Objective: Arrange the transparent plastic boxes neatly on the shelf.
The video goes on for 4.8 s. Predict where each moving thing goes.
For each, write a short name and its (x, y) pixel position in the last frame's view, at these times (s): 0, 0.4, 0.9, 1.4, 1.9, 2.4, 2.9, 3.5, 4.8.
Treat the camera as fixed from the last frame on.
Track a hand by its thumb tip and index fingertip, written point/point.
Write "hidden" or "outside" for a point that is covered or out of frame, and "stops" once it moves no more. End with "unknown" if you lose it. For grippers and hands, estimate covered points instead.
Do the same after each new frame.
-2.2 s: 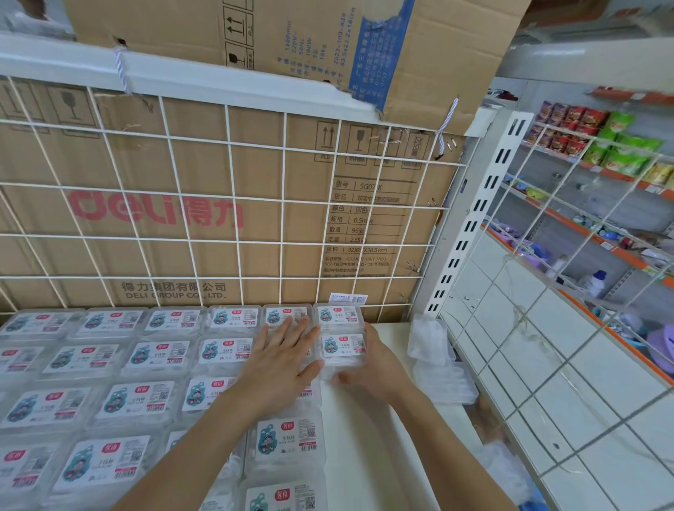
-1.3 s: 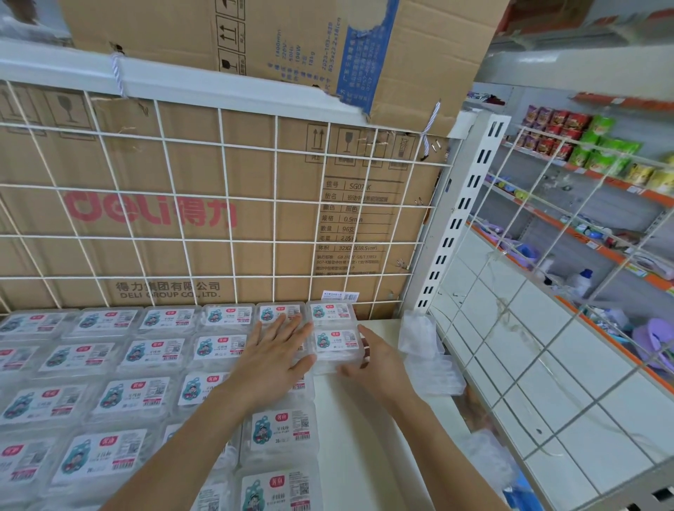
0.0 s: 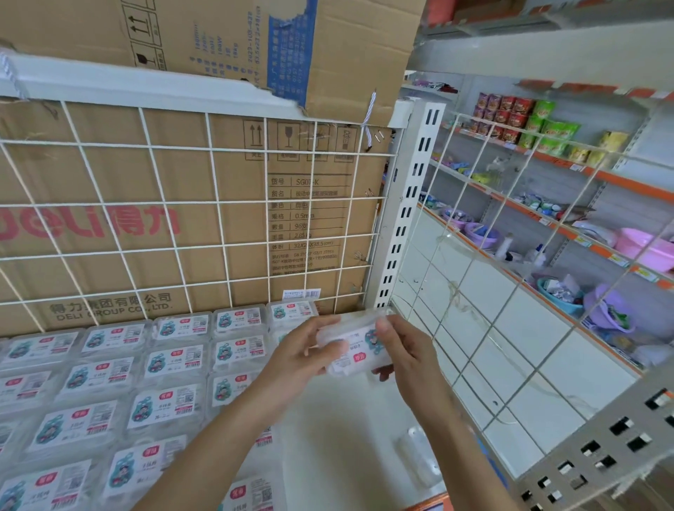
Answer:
transparent plastic box with label: (356, 345) (305, 348) (283, 341) (271, 341) (277, 358) (299, 365) (319, 394) (307, 390) hidden
transparent plastic box with label: hidden (389, 359) (368, 330) (334, 327) (296, 334) (303, 344) (316, 376) (305, 376) hidden
left hand: (352, 345)/(345, 320) (303, 347)/(298, 340) (278, 345)/(273, 339) (276, 348)/(268, 339) (257, 305)/(264, 304) (291, 335)/(288, 323) (269, 379)/(271, 332) (265, 382)/(278, 335) (380, 358)/(385, 320)
right hand: (377, 316)/(364, 332) (369, 369)/(388, 334) (390, 312)/(358, 311) (345, 335)/(337, 312) (311, 348)/(297, 323) (310, 355)/(307, 328) (324, 371)/(334, 353) (291, 404)/(330, 335) (400, 450)/(423, 413)

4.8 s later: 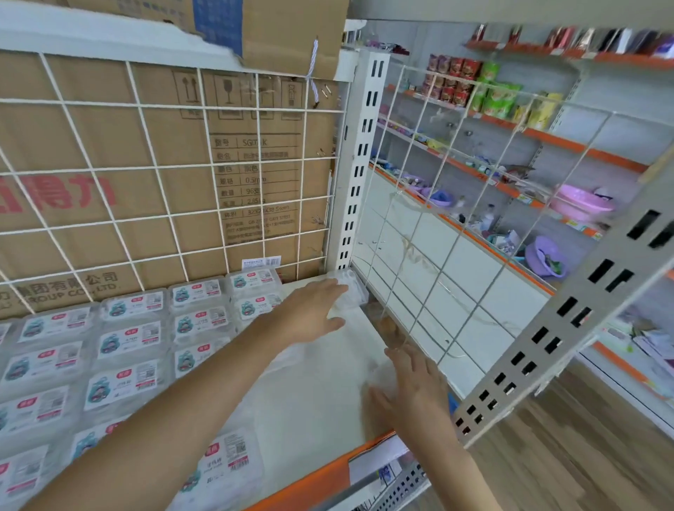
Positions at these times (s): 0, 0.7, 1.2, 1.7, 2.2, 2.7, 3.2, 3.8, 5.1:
transparent plastic box with label: (350, 289) (353, 290) (353, 294) (319, 273) (247, 289) (268, 323) (321, 374) (294, 395) (292, 398)
transparent plastic box with label: (388, 381) (386, 379) (389, 382) (382, 325) (332, 317) (300, 318) (322, 357) (292, 377) (287, 378)
left hand: (345, 315)/(348, 279) (355, 300)/(356, 272) (357, 310)/(356, 278) (314, 251)/(328, 264) (239, 290)/(252, 279) (272, 307)/(265, 294) (305, 357)/(263, 300) (273, 389)/(264, 330) (270, 386)/(262, 329)
right hand: (368, 394)/(388, 360) (368, 388)/(379, 359) (367, 397)/(375, 358) (397, 303)/(369, 313) (342, 315)/(328, 309) (309, 308)/(303, 305) (333, 351)/(321, 330) (295, 355)/(302, 349) (282, 415)/(306, 330)

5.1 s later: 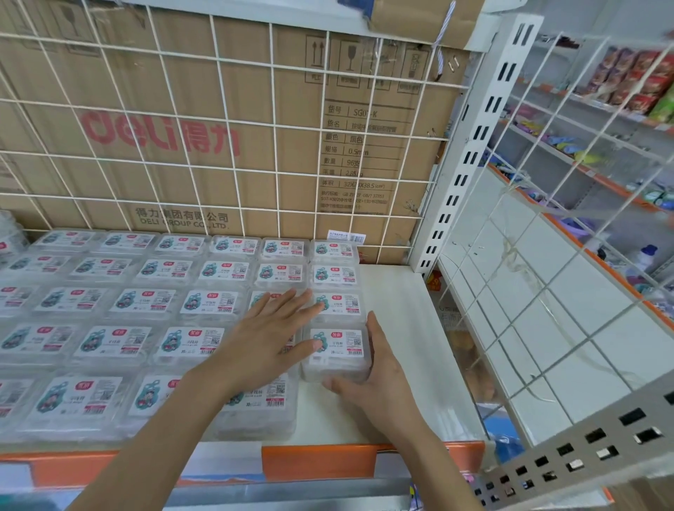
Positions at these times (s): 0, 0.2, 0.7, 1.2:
right hand: (324, 380)/(368, 309) (321, 369)/(369, 305) (345, 265)/(354, 256) (332, 265)/(340, 257)

